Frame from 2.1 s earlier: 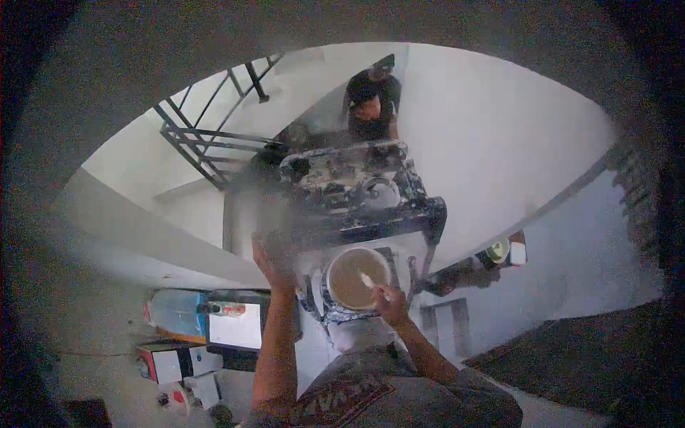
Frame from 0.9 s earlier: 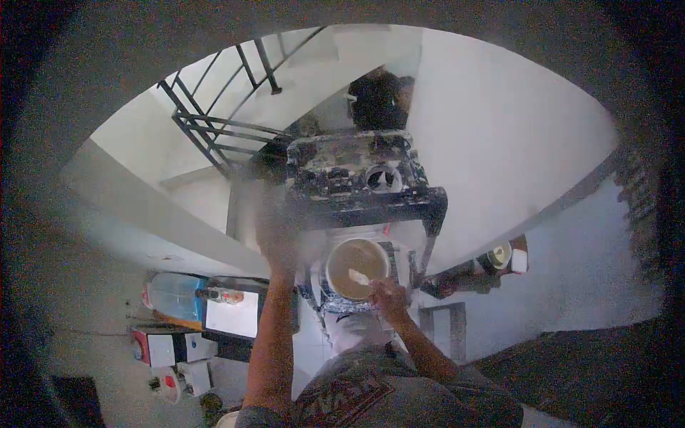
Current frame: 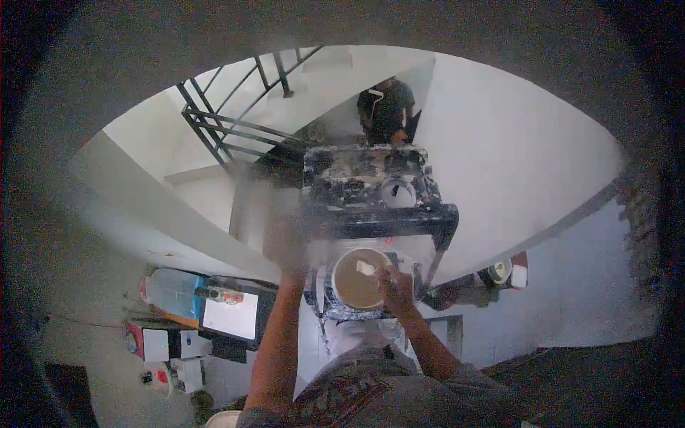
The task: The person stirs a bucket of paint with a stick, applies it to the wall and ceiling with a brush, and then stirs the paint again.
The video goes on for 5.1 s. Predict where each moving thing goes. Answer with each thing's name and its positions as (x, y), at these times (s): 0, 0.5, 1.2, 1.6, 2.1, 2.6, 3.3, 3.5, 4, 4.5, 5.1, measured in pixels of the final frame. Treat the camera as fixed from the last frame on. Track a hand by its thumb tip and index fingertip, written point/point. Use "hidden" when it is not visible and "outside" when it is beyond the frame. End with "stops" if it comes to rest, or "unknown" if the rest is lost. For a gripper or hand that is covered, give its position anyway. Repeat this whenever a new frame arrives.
paint brush with pale handle: (369, 270) (392, 249) (378, 285) (371, 278) (381, 260) (374, 268) (365, 277) (363, 279) (369, 280) (360, 283) (370, 286)
right hand: (378, 272)/(379, 272) (395, 245)/(396, 245) (371, 285)/(378, 281) (374, 278)/(377, 280) (378, 264)/(384, 262) (375, 273)/(379, 267) (354, 279)/(360, 280) (358, 282)/(362, 283) (374, 281)/(374, 280) (357, 289)/(361, 286) (377, 289)/(380, 286)

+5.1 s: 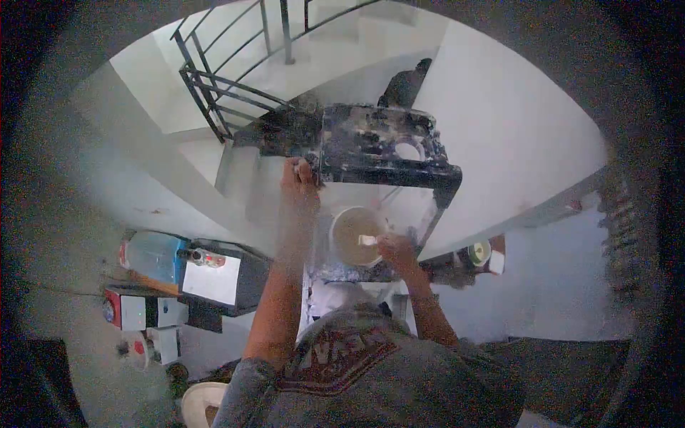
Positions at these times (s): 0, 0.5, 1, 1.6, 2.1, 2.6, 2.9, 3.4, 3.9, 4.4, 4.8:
paint brush with pale handle: (370, 241) (384, 205) (369, 238) (367, 244) (364, 247) (365, 242) (364, 238) (396, 232) (477, 234) (445, 253) (441, 195)
left hand: (309, 165)/(306, 165) (319, 171)/(305, 166) (303, 165)/(310, 169) (307, 164)/(304, 166) (304, 163)/(310, 166) (305, 162)/(305, 167) (308, 167)/(304, 167) (303, 162)/(316, 169) (314, 166)/(310, 158) (292, 168)/(295, 164) (288, 170)/(289, 165)
right hand: (378, 244)/(379, 242) (393, 206)/(396, 206) (369, 242)/(371, 239) (371, 248)/(374, 244) (368, 252)/(371, 248) (371, 253)/(374, 248) (376, 249)/(375, 244) (424, 253)/(417, 245) (501, 257)/(490, 249) (474, 260)/(465, 260) (436, 210)/(439, 211)

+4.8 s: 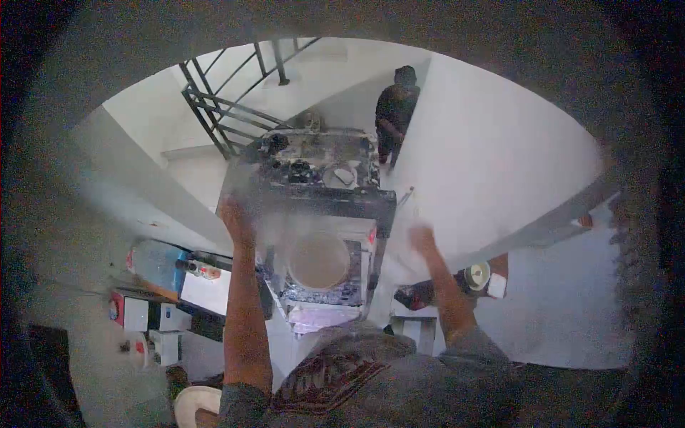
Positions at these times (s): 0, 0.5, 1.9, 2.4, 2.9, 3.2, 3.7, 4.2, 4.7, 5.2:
paint brush with pale handle: (415, 218) (424, 184) (277, 235) (177, 199) (255, 264) (293, 257) (289, 277) (118, 191) hidden hidden
left hand: (230, 199)/(236, 194) (228, 196)/(240, 194) (253, 200)/(251, 194) (256, 195)/(259, 187) (235, 202)/(245, 192) (229, 196)/(241, 191) (237, 198)/(246, 193) (248, 198)/(241, 189) (240, 200)/(238, 198) (253, 202)/(245, 195)
right hand: (409, 234)/(412, 235) (436, 193)/(431, 190) (309, 277)/(314, 262) (205, 252)/(209, 238) (257, 314)/(257, 297) (301, 291)/(290, 282) (330, 294)/(316, 277) (142, 226)/(143, 193) unknown

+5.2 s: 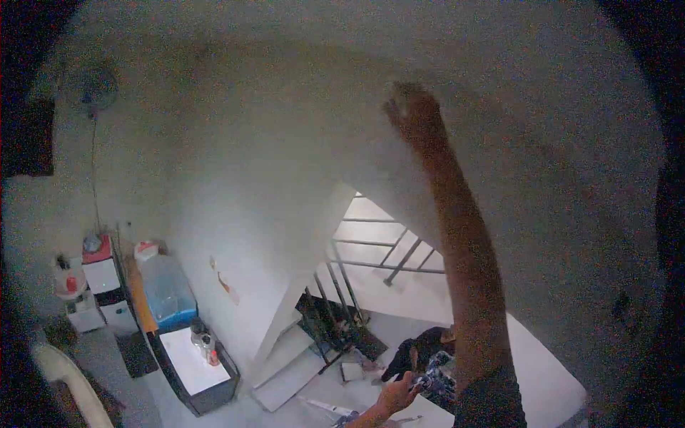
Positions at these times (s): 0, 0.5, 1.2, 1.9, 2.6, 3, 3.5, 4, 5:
paint brush with pale handle: (400, 103) (359, 148) (376, 110) (329, 154) (357, 89) (345, 133) (371, 118) (346, 156) (358, 148)
right hand: (386, 105)/(395, 83) (363, 133)/(371, 113) (364, 82)/(373, 85) (328, 123)/(335, 112) (343, 131)/(344, 123) (341, 136)/(340, 126) (363, 114)/(372, 110) (342, 146)/(354, 143) (353, 157)/(355, 145)

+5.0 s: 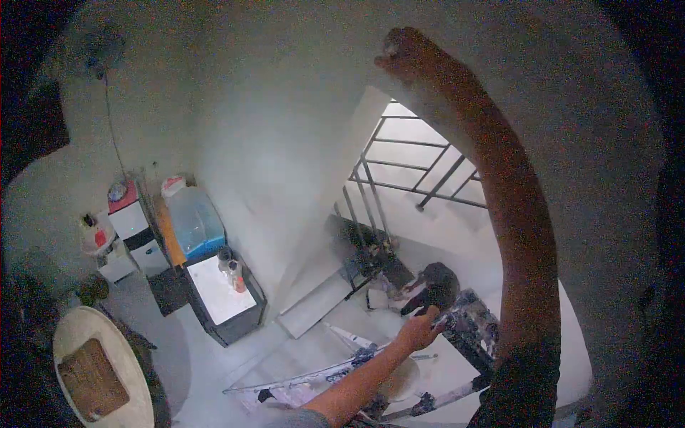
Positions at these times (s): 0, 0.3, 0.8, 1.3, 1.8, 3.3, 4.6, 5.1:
paint brush with pale handle: (390, 50) (377, 77) (367, 64) (352, 49) (353, 80) hidden (415, 390) (414, 390)
right hand: (384, 59)/(386, 47) (367, 68)/(377, 55) (359, 73)/(366, 74) (351, 62)/(353, 47) (360, 90)/(359, 73) (388, 373)/(388, 376) (419, 397)/(414, 395) (422, 396)/(415, 395)

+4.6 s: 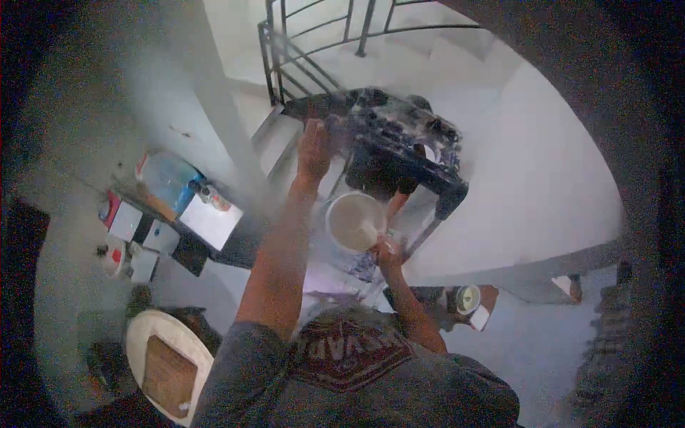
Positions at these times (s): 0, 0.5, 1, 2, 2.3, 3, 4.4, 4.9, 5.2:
paint brush with pale handle: (374, 232) (369, 233) (377, 230) outside (147, 17) (96, 10) hidden hidden hidden
left hand: (327, 132)/(328, 128) (332, 137)/(325, 128) (334, 142)/(323, 132) (338, 139)/(323, 128) stops
right hand: (380, 241)/(376, 240) (381, 238)/(375, 240) (389, 240)/(386, 239) (138, 2)/outside (140, 23)/(145, 7) (97, 9)/(106, 2) (136, 3)/outside outside outside

